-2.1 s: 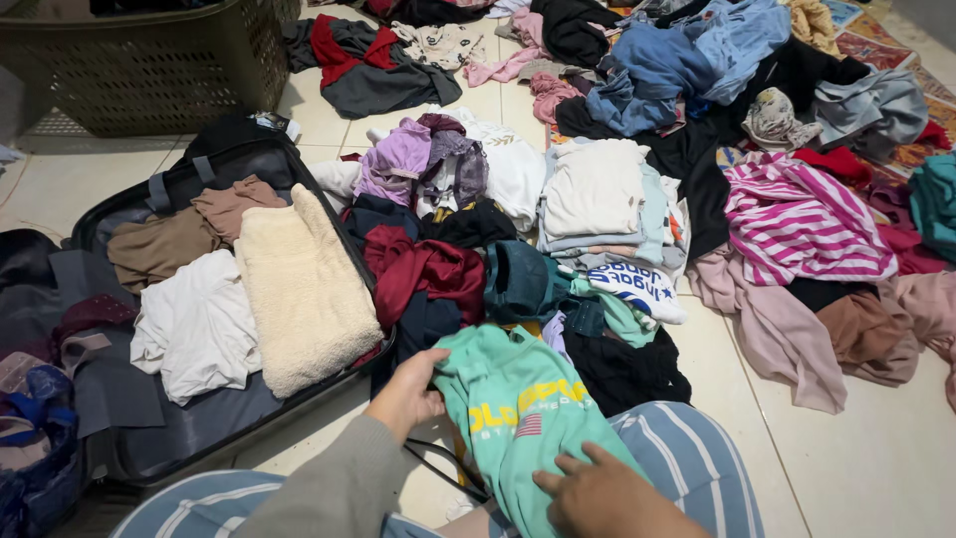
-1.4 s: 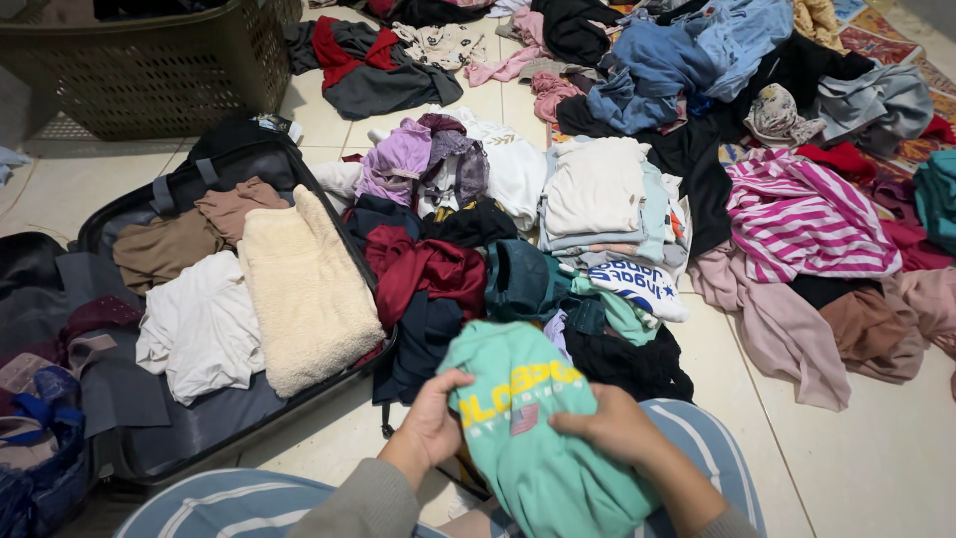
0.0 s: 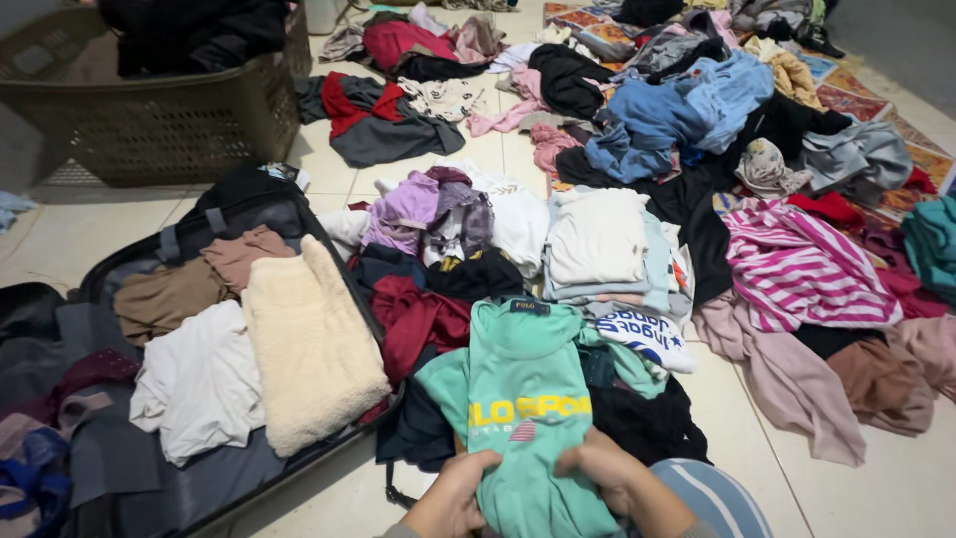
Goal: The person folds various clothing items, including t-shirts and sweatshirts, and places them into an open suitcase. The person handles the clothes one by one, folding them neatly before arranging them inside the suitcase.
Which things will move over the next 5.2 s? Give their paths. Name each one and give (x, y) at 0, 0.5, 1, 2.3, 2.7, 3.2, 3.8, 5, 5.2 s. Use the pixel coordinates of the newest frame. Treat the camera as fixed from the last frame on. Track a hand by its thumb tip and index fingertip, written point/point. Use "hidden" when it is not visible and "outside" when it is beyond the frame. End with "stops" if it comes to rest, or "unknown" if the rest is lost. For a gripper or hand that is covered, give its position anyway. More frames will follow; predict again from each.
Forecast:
mint green T-shirt with yellow lettering: (526, 418) (525, 412) (521, 401) (506, 390) (508, 392) (539, 386) (370, 307) (326, 360) (326, 361)
left hand: (499, 455)/(510, 456) (493, 395)/(488, 395) (499, 349)/(499, 355) (467, 456)/(486, 456) (506, 446)/(529, 451) (530, 455)/(553, 448) (299, 312)/(322, 295) (271, 337)/(250, 348) (272, 321)/(251, 345)
right hand: (559, 466)/(546, 422) (562, 369)/(564, 368) (542, 339)/(543, 317) (577, 446)/(561, 436) (602, 411)/(575, 427) (548, 356)/(518, 364) (383, 217)/(341, 247) (338, 347)/(353, 307) (316, 336)/(343, 295)

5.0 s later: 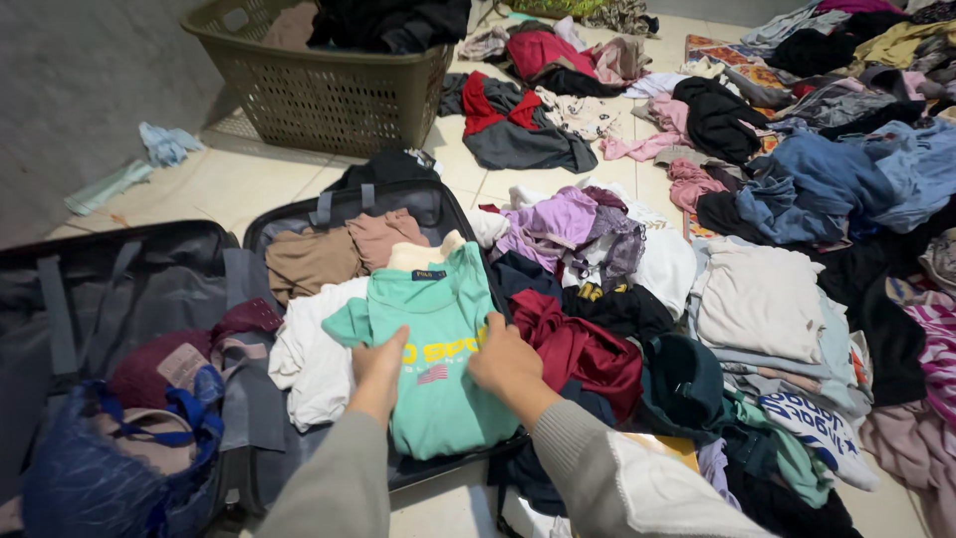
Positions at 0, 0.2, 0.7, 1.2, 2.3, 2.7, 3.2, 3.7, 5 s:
mint green T-shirt with yellow lettering: (433, 359) (434, 360) (431, 353) (439, 365) (424, 326) stops
folded white shirt: (762, 299) (762, 299) (762, 299) (762, 299) (762, 299) (762, 299) (762, 299) (762, 299) (782, 282)
left hand: (406, 329)/(378, 333) (409, 312)/(379, 330) (389, 290)/(359, 275) (464, 293)/(432, 250) (745, 272)/(717, 188) (812, 280)/(792, 201) (765, 347)/(776, 306) (786, 360)/(784, 303) (817, 330)/(823, 314)
right hand: (479, 358)/(496, 317) (461, 342)/(490, 303) (455, 307)/(473, 269) (452, 372)/(464, 328) (918, 288)/(955, 233) (929, 316)/outside (812, 359)/(798, 319) (805, 354)/(799, 325) (886, 323)/(830, 303)

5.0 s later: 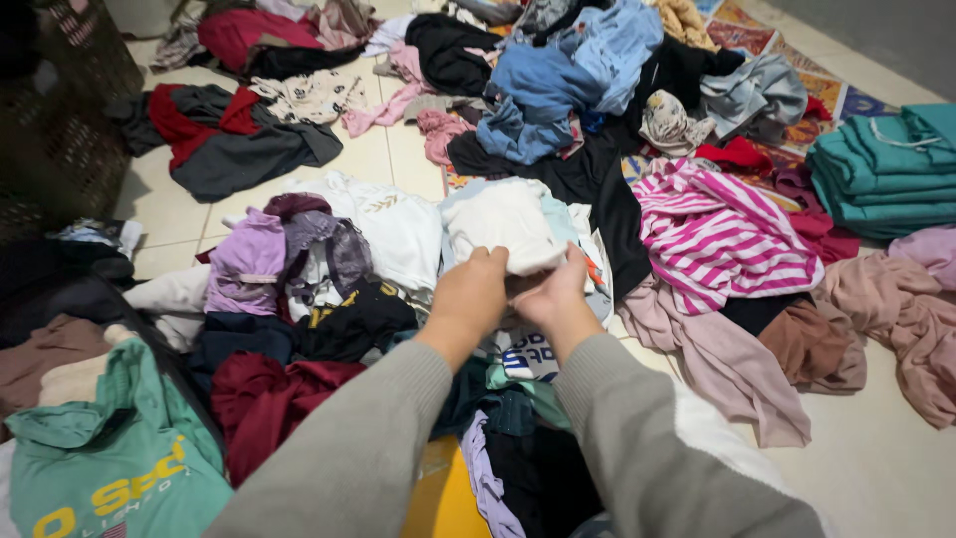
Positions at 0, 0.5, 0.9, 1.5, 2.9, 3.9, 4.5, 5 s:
folded white shirt: (505, 224) (509, 278) (498, 292) (503, 317) (394, 363) (26, 468) outside (138, 508)
left hand: (495, 288)/(496, 268) (493, 357)/(512, 342) (500, 384)/(507, 358) (474, 347)/(455, 344) (349, 373)/(318, 315) outside outside outside
right hand: (566, 245)/(526, 240) (548, 245)/(530, 249) (505, 322)/(543, 276) (503, 343)/(541, 279) (385, 381)/(418, 279) outside outside outside/(188, 457)

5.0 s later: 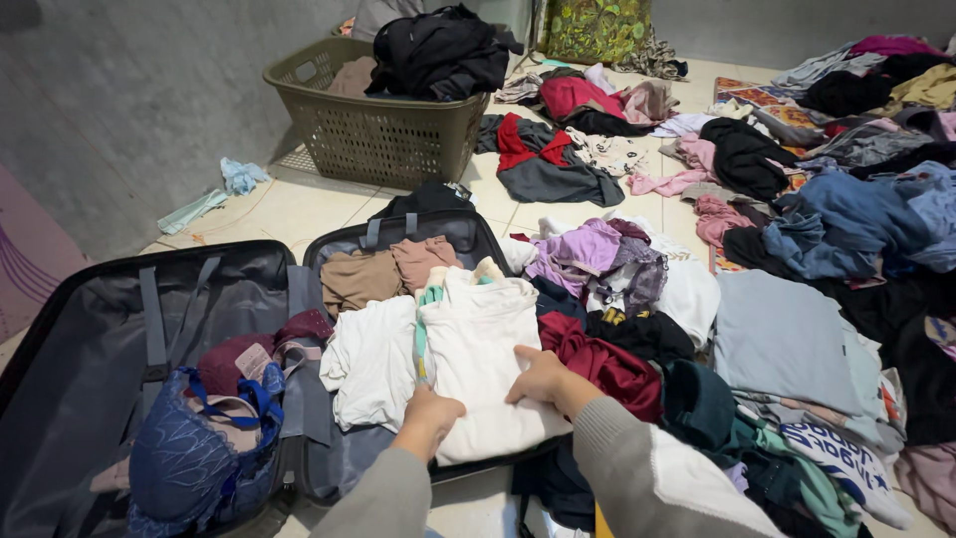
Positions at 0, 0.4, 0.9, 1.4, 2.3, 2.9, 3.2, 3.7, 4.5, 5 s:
folded white shirt: (487, 363) (490, 375) (474, 377) (480, 385) (493, 359) (485, 356) (476, 343) stops
left hand: (462, 409)/(432, 387) (455, 341)/(434, 346) (432, 303)/(421, 305) (452, 293)/(442, 275) (474, 400)/(434, 373) (441, 441)/(431, 425) (475, 476)/(484, 422) (483, 480)/(491, 434) (537, 426)/(530, 376) unknown
right hand: (512, 400)/(518, 350) (503, 348)/(522, 315) (478, 314)/(491, 273) (475, 303)/(484, 273) (482, 393)/(489, 357) (484, 443)/(486, 400) (497, 464)/(496, 420) (511, 493)/(504, 444) (586, 437)/(596, 383) (747, 394)/(762, 346)

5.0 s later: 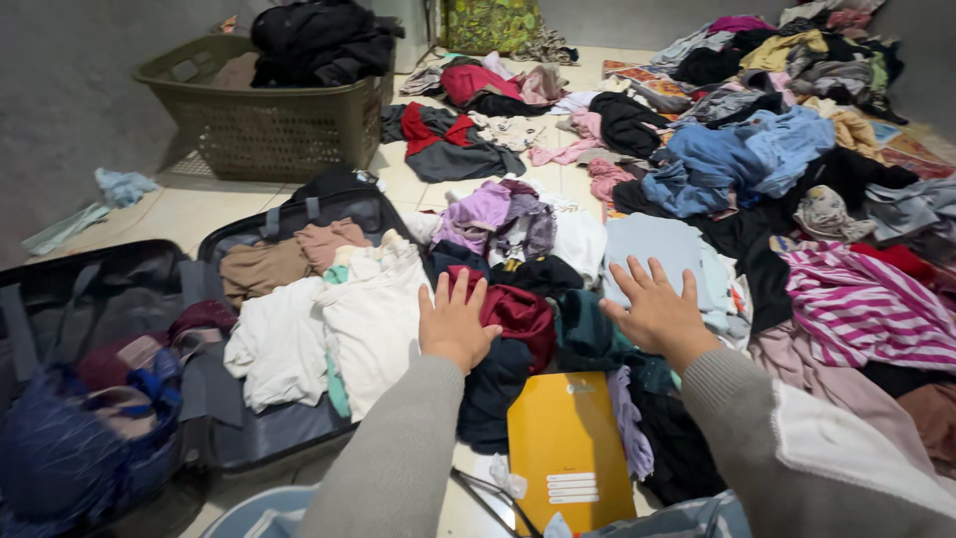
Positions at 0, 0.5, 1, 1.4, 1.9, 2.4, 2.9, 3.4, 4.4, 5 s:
folded pale blue shirt: (654, 257) (654, 257) (654, 257) (654, 257) (654, 257) (648, 258) (649, 279) (642, 305) (644, 355) (635, 344)
right hand: (605, 306)/(614, 266) (641, 302)/(651, 266) (672, 302)/(682, 269) (682, 300)/(674, 279) (687, 281)/(680, 271) (687, 305)/(719, 289) (705, 312)/(690, 311) (692, 313)/(676, 329) (673, 340)/(665, 351) (673, 333)/(659, 336)

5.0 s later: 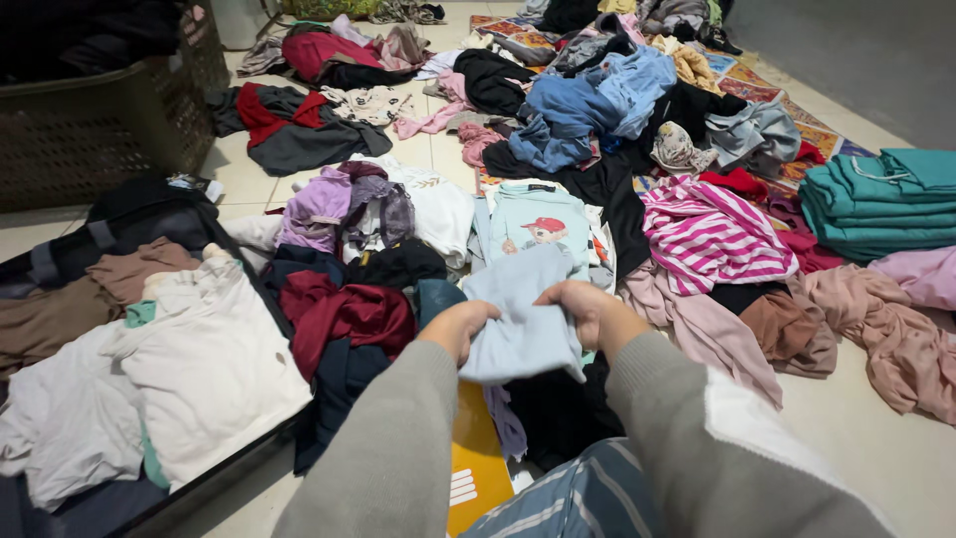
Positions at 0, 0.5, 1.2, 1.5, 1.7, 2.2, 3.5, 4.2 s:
folded pale blue shirt: (518, 314) (461, 283) (178, 259) outside outside outside outside (77, 406)
left hand: (499, 313)/(503, 327) (425, 248)/(440, 261) (47, 211)/(109, 226) outside outside outside outside (6, 451)/outside
right hand: (538, 303)/(527, 307) (495, 248)/(483, 255) (205, 212)/(192, 222) outside outside outside outside (103, 402)/(130, 358)

